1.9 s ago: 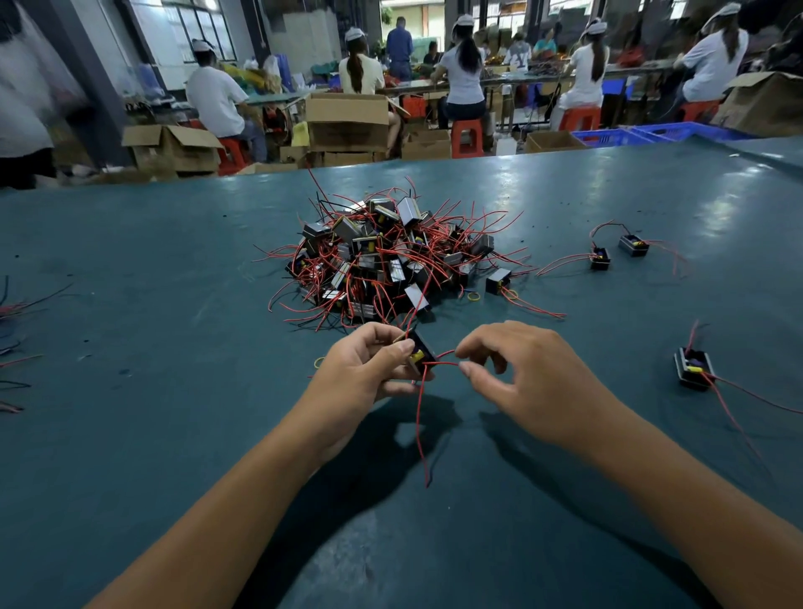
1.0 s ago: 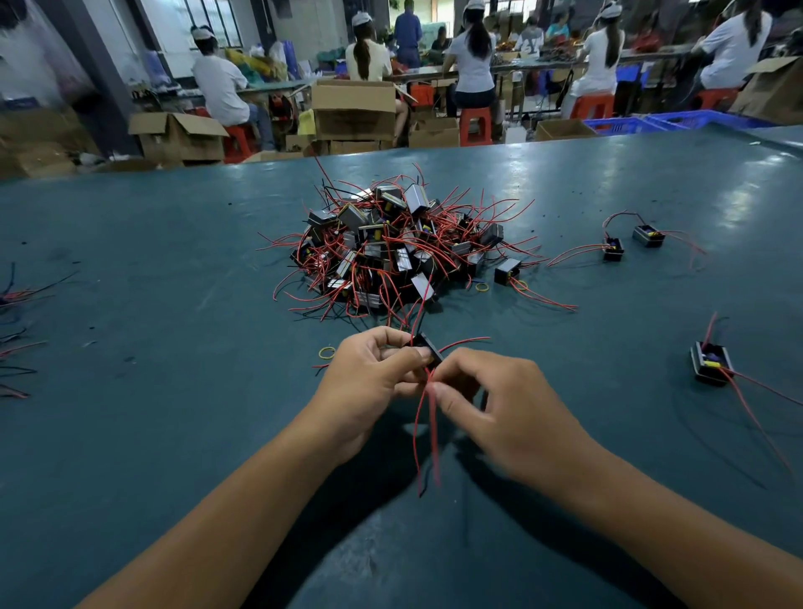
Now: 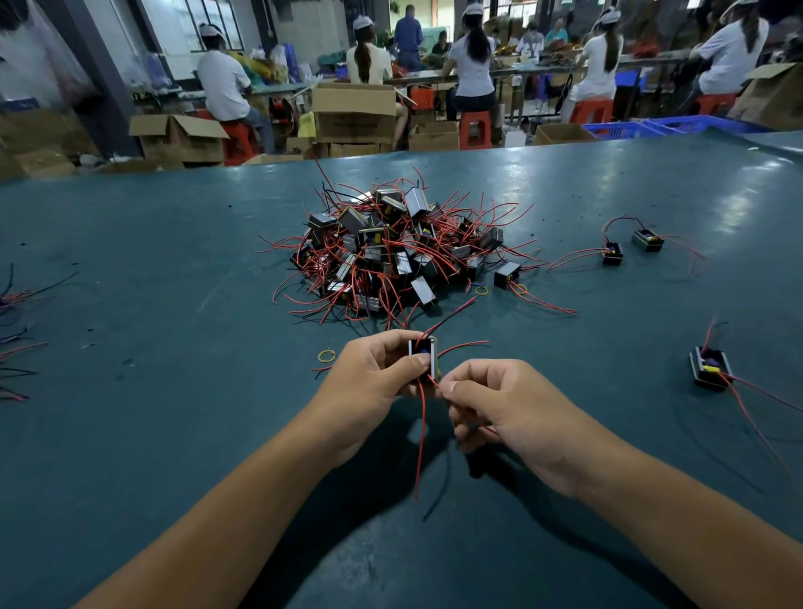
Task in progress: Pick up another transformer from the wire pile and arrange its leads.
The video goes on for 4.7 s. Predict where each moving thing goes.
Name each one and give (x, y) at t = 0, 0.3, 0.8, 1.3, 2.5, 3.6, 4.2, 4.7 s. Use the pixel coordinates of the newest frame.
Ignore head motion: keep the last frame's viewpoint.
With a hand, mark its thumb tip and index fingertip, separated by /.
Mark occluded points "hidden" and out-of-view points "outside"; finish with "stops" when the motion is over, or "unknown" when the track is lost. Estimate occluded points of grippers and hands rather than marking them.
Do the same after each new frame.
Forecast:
small black transformer with red and black leads: (423, 359) (413, 365) (424, 385) (406, 420) (413, 398) (400, 415) (377, 397) hidden
small black transformer with red and black leads: (507, 275) (507, 275) (507, 275) (507, 275) (507, 275) (499, 276) (506, 343) (503, 360)
left hand: (426, 358)/(436, 347) (416, 365)/(432, 359) (422, 385)/(446, 377) (427, 394)/(435, 356) (444, 390)/(444, 394) (400, 364)/(398, 366) (394, 401)/(399, 380) (474, 390)/(465, 408)
right hand: (438, 386)/(438, 399) (445, 379)/(450, 397) (467, 365)/(471, 368) (470, 379)/(462, 363) (478, 370)/(489, 388) (494, 281)/(508, 270) (510, 299)/(498, 356) (504, 312)/(498, 372)

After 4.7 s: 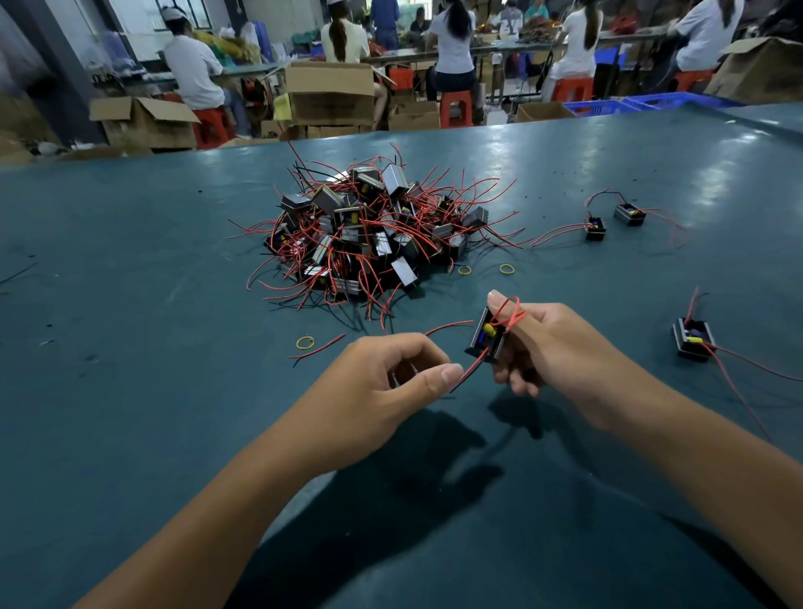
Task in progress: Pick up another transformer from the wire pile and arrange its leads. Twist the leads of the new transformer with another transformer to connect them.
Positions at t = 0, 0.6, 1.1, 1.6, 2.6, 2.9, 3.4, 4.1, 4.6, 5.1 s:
small black transformer with red and black leads: hidden hidden hidden hidden (410, 378) (404, 380) (367, 366) (392, 366) (394, 372) (396, 372)
small black transformer with red and black leads: (488, 335) (494, 413) (500, 400) (505, 388) (503, 396) (497, 387) (494, 378) (497, 366) (496, 363) (505, 358)
left hand: (459, 368)/(450, 388) (451, 408)/(440, 427) (450, 412)/(443, 419) (443, 405)/(448, 405) (435, 386)/(452, 350) (438, 378)/(444, 347) (407, 367)/(410, 354) (426, 365)/(424, 369) (434, 366)/(433, 375) (433, 360)/(427, 370)
right hand: (488, 287)/(483, 349) (548, 264)/(535, 313) (446, 351)/(428, 343) (461, 402)/(470, 406) (457, 373)/(446, 369) (452, 385)/(455, 385) (454, 375)/(457, 382) (461, 359)/(463, 368) (457, 354)/(456, 367) (467, 341)/(464, 352)

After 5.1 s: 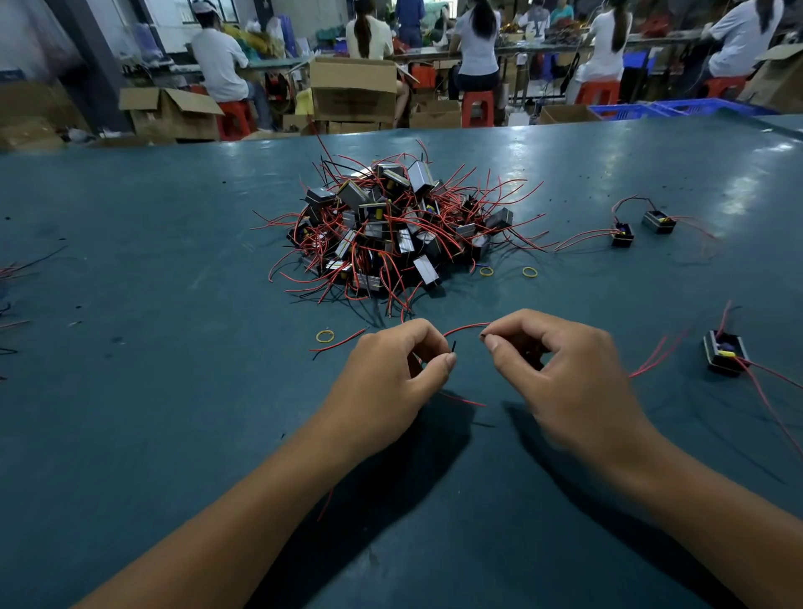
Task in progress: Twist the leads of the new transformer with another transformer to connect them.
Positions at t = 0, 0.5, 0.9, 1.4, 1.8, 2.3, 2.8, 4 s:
small black transformer with red and black leads: (415, 365) hidden hidden hidden hidden hidden hidden (406, 394)
small black transformer with red and black leads: (532, 355) (503, 433) (498, 413) (499, 406) (500, 405) (499, 403) (503, 369) (494, 384)
left hand: (453, 355)/(447, 365) (444, 347)/(440, 356) (459, 361)/(452, 367) (458, 353)/(451, 362) (456, 352)/(450, 363) (461, 353)/(452, 364) (458, 338)/(455, 343) (445, 365)/(445, 359)
right hand: (489, 338)/(486, 349) (471, 367)/(470, 382) (472, 349)/(469, 357) (469, 345)/(464, 353) (466, 343)/(463, 351) (461, 345)/(458, 350) (462, 351)/(461, 362) (459, 366)/(460, 373)

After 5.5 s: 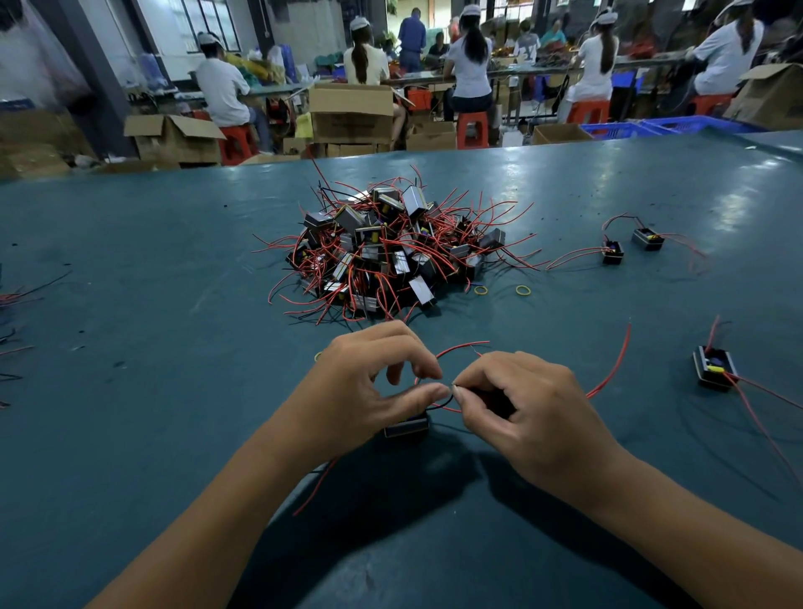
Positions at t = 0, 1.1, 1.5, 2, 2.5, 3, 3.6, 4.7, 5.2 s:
small black transformer with red and black leads: (406, 423) (410, 424) (409, 425) (415, 426) (417, 423) (417, 429) (398, 438) (407, 467) (397, 454)
small black transformer with red and black leads: (497, 403) (501, 409) (498, 414) (496, 410) (483, 418) (496, 403) (500, 399) (511, 402) (511, 399)
left hand: (444, 385)/(436, 374) (444, 379)/(448, 377) (449, 383)/(446, 384) (454, 376)/(444, 398) (445, 384)/(438, 405) (458, 402)/(451, 398) (448, 402)/(432, 408) (437, 418)/(450, 418) (440, 402)/(454, 409)

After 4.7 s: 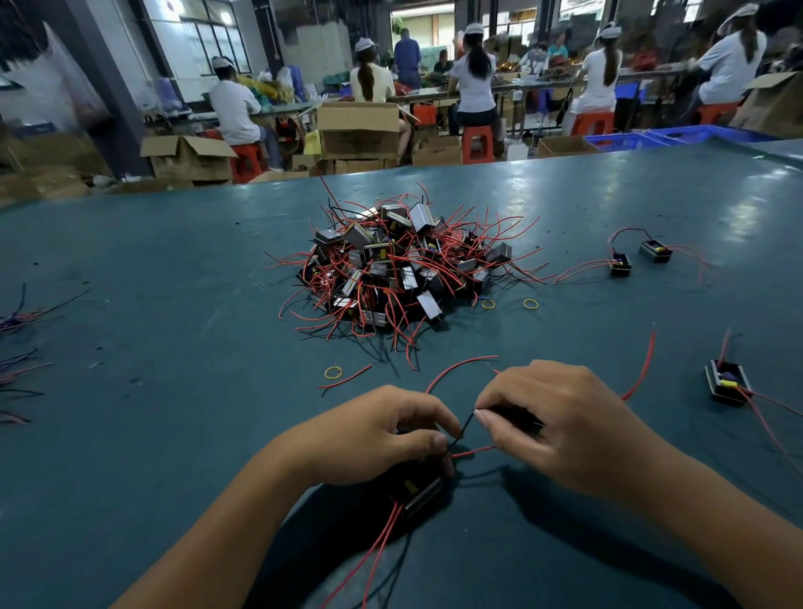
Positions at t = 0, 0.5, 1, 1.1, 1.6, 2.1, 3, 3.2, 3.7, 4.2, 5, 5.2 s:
small black transformer with red and black leads: (418, 485) (407, 472) (404, 467) (405, 468) (408, 467) (408, 473) (403, 475) (404, 476) (415, 476) stops
small black transformer with red and black leads: (521, 419) (521, 417) (519, 426) (510, 430) (518, 439) (501, 430) (505, 428) (514, 427) (510, 430) (508, 431) (508, 440) (506, 437)
left hand: (446, 435)/(459, 435) (449, 419)/(464, 426) (446, 400)/(445, 413) (452, 403)/(444, 412) (468, 422)/(451, 405) (462, 393)/(465, 411) (465, 385)/(460, 396) (465, 386)/(459, 396) (469, 389)/(469, 401) (461, 390)/(472, 400) (474, 398)/(467, 401) (475, 399)/(468, 399)
right hand: (481, 411)/(487, 419) (479, 407)/(487, 417) (473, 402)/(451, 388) (482, 388)/(457, 361) (499, 394)/(509, 410) (484, 390)/(480, 398) (473, 394)/(475, 406) (476, 395)/(481, 411) (484, 384)/(486, 400) (483, 384)/(485, 399) (479, 390)/(479, 403) (478, 390)/(477, 401)

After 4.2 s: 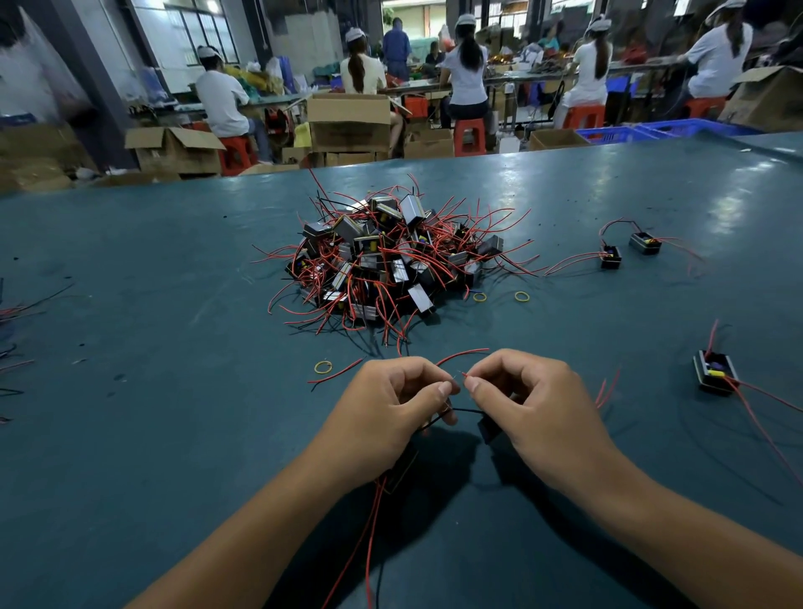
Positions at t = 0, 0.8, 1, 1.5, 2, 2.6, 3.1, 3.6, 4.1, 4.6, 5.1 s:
small black transformer with red and black leads: (493, 424) (493, 434) (491, 431) (491, 431) (496, 432) (502, 424) (505, 419) (508, 425) (507, 425) (490, 436) (514, 428)
left hand: (445, 384)/(457, 394) (458, 392)/(452, 395) (460, 392)/(453, 393) (457, 397)/(447, 379) (456, 396)/(458, 377) (453, 390)/(450, 415) (437, 394)/(444, 387) (450, 391)/(449, 391) (455, 390)/(445, 409) (437, 412)/(435, 429) (453, 409)/(452, 395)
right hand: (468, 378)/(469, 392) (464, 383)/(463, 397) (463, 383)/(462, 395) (460, 383)/(462, 395) (460, 387)/(464, 399) (462, 411)/(467, 418) (465, 401)/(473, 407) (461, 407)/(463, 413) (462, 402)/(467, 410) (456, 400)/(464, 415) (462, 410)/(468, 417)

